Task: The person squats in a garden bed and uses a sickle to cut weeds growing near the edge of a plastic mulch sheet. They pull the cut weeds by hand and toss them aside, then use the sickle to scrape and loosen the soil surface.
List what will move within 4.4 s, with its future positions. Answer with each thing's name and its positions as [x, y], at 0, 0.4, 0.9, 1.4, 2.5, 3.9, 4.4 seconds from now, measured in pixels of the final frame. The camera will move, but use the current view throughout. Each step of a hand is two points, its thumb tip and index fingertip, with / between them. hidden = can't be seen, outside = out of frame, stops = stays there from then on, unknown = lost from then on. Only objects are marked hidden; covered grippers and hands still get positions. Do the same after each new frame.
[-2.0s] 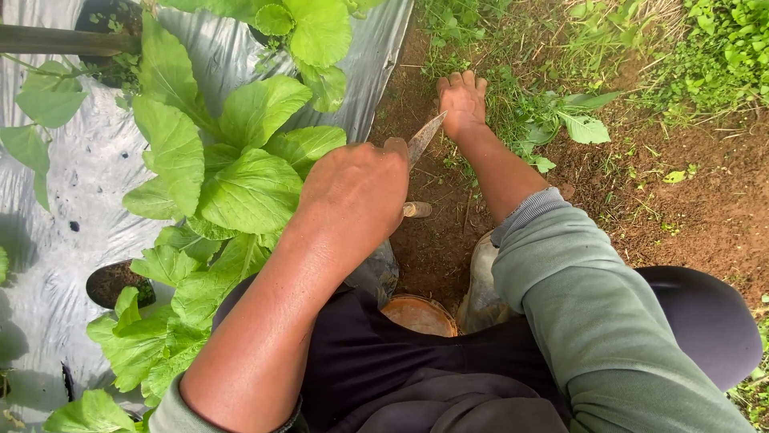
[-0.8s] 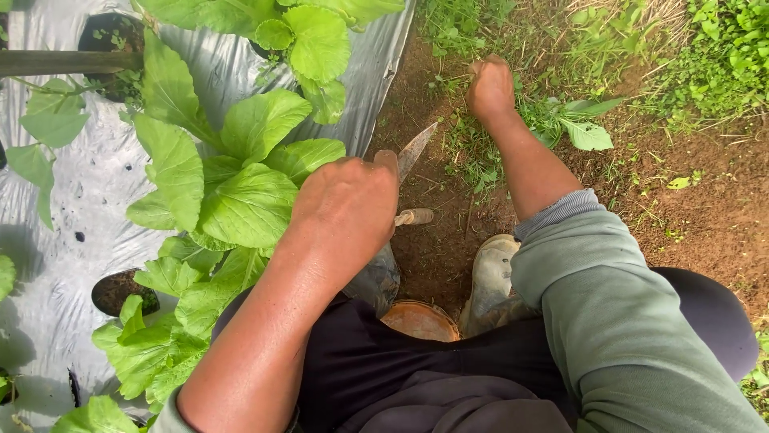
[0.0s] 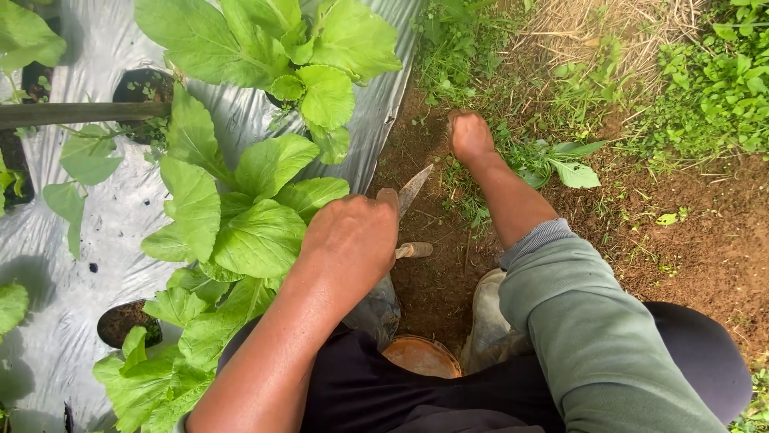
sickle with wooden handle: [407, 195] [410, 194] [409, 196] [407, 196] [420, 198] [440, 196] [439, 204]
left hand: [373, 232]/[369, 234] [373, 233]/[371, 234] [374, 233]/[371, 234] [370, 233]/[370, 233] [384, 234]/[380, 236] [402, 221]/[412, 213] [402, 235]/[404, 229]
right hand: [457, 126]/[455, 138] [432, 144]/[436, 127] [448, 132]/[447, 119] [461, 129]/[458, 140] [445, 144]/[454, 128] [457, 139]/[457, 135] [493, 170]/[492, 168]

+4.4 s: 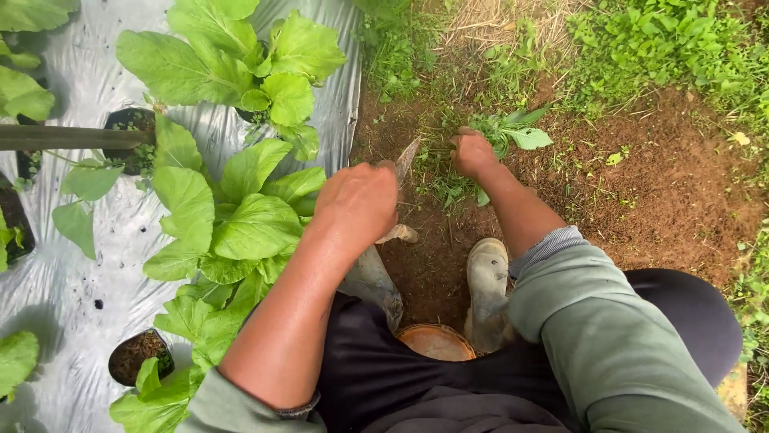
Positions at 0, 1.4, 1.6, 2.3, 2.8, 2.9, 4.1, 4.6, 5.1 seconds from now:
left hand: [377, 200]/[378, 198] [373, 199]/[380, 190] [372, 193]/[378, 190] [372, 191]/[380, 184] [373, 187]/[383, 181] [373, 186]/[383, 178] [380, 185]/[385, 175] [375, 191]/[378, 182] [376, 193]/[374, 187]
right hand: [453, 152]/[453, 151] [428, 143]/[428, 147] [417, 146]/[420, 149] [444, 146]/[437, 149] [420, 137]/[420, 141] [424, 135]/[421, 140] [421, 127]/[419, 123] [437, 140]/[437, 144] [415, 153]/[408, 160]

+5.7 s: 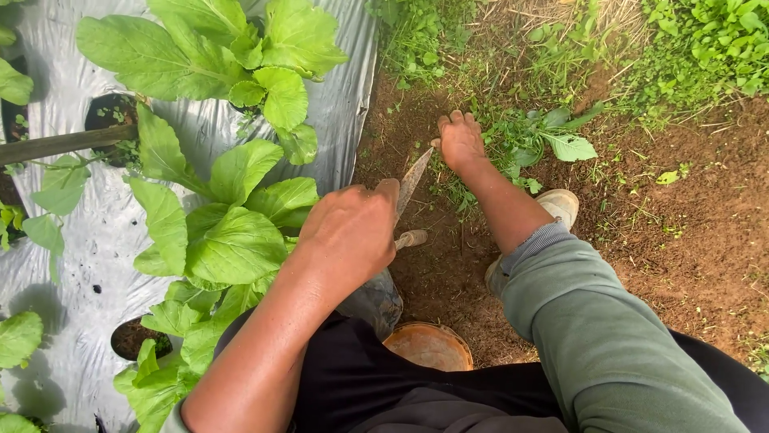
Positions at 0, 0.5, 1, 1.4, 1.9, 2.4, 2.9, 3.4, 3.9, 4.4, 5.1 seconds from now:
sickle with wooden handle: [406, 188] [407, 185] [412, 186] [414, 184] [417, 184] [416, 188] [416, 187] [417, 187] [420, 191] [416, 185] [424, 185]
left hand: [371, 225]/[377, 215] [372, 224]/[379, 205] [377, 225]/[384, 209] [379, 221]/[388, 206] [383, 221]/[387, 207] [385, 231]/[386, 217] [387, 229]/[386, 210] [390, 225]/[384, 214] [392, 230]/[385, 222] [390, 226]/[384, 213] [396, 229]/[387, 220]
right hand: [439, 144]/[443, 130] [457, 139]/[452, 147] [456, 132]/[453, 130] [462, 137]/[457, 140] [439, 154]/[437, 149] [460, 153]/[454, 143] [444, 156]/[435, 159] [444, 157]/[440, 159] [441, 159]/[441, 153] [460, 152]/[456, 155] [445, 158]/[447, 156]

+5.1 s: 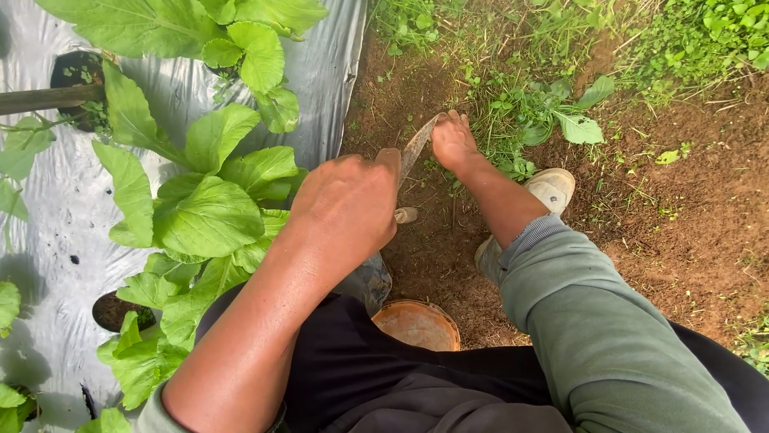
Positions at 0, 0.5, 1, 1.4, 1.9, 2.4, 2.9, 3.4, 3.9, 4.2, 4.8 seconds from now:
left hand: [377, 204]/[368, 194] [378, 201]/[373, 195] [380, 198]/[374, 193] [381, 196]/[374, 193] [381, 191]/[378, 181] [379, 198]/[378, 182] [381, 196]/[378, 186] [386, 194]/[386, 178] stops
right hand: [439, 134]/[441, 132] [460, 131]/[448, 129] [440, 141]/[449, 127] [446, 140]/[446, 141] [442, 134]/[443, 140] [446, 135]/[444, 143] [442, 136]/[445, 138] [440, 133]/[442, 131] [436, 143]/[445, 148] [440, 136]/[443, 138] [446, 132]/[438, 136]

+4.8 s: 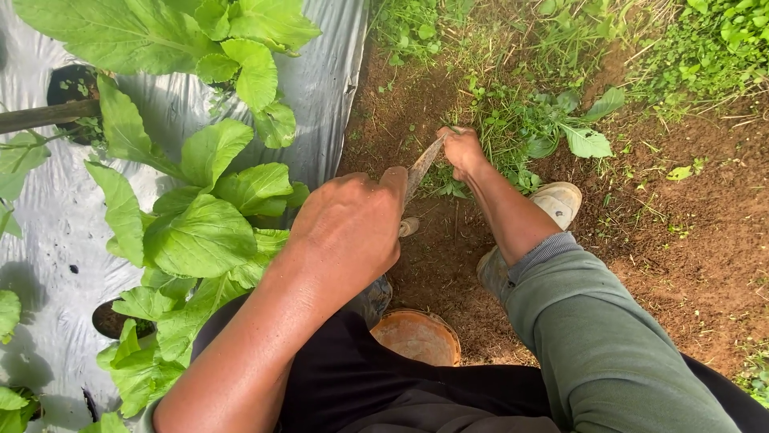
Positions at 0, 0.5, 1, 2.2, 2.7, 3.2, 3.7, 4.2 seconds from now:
sickle with wooden handle: [415, 174] [411, 178] [406, 211] [539, 209] [513, 204] [490, 213] [488, 203] [488, 215]
small tuft of weeds: hidden hidden hidden [441, 118] [432, 122] [428, 123] stops
left hand: [374, 220]/[380, 197] [373, 224]/[378, 202] [373, 228]/[388, 203] [446, 137]/[451, 121] [437, 137]/[433, 131] [434, 136]/[427, 134] stops
right hand: [450, 135]/[441, 138] [471, 144]/[469, 139] [440, 203]/[426, 169] [529, 199]/[519, 214] [502, 189]/[493, 215] [477, 203]/[475, 215] [477, 201]/[475, 214] [473, 205]/[476, 218]

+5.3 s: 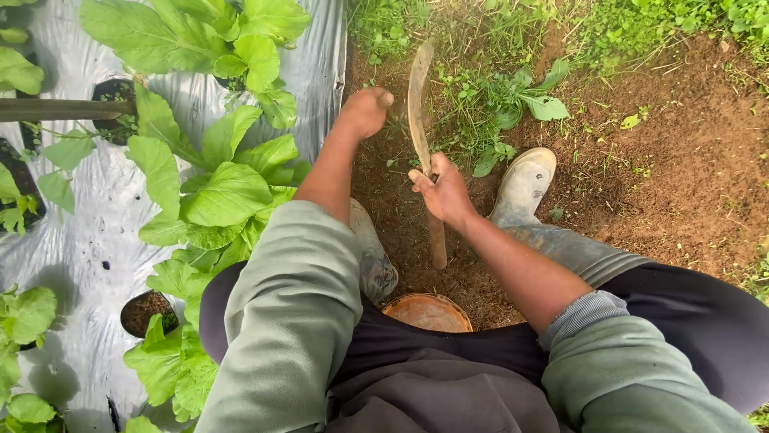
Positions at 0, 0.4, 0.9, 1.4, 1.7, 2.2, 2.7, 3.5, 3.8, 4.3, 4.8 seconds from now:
sickle with wooden handle: [424, 156] [370, 184] [373, 147] [345, 119] [350, 120] [362, 124] [366, 124] [366, 116] stops
pile of cut weeds: [488, 111] [488, 111] [488, 111] [488, 111] [488, 111] [488, 111] [490, 93] [468, 87] stops
left hand: [390, 105]/[393, 99] [372, 131]/[349, 136] [358, 169]/[356, 167] [322, 144]/[328, 145] [326, 145]/[331, 148] [362, 183]/[339, 143] [360, 184]/[342, 144] [340, 135]/[346, 137] [343, 137]/[348, 139] [349, 135]/[348, 133] [342, 136]/[348, 135]
right hand: [412, 173]/[420, 169] [369, 214]/[392, 177] [413, 158]/[418, 158] [399, 153]/[400, 153] [397, 133]/[402, 136] [411, 164]/[405, 143] [462, 111]/[456, 105] [432, 120]/[425, 126] [419, 166]/[416, 158] [402, 161]/[405, 147] [424, 143]/[417, 134]

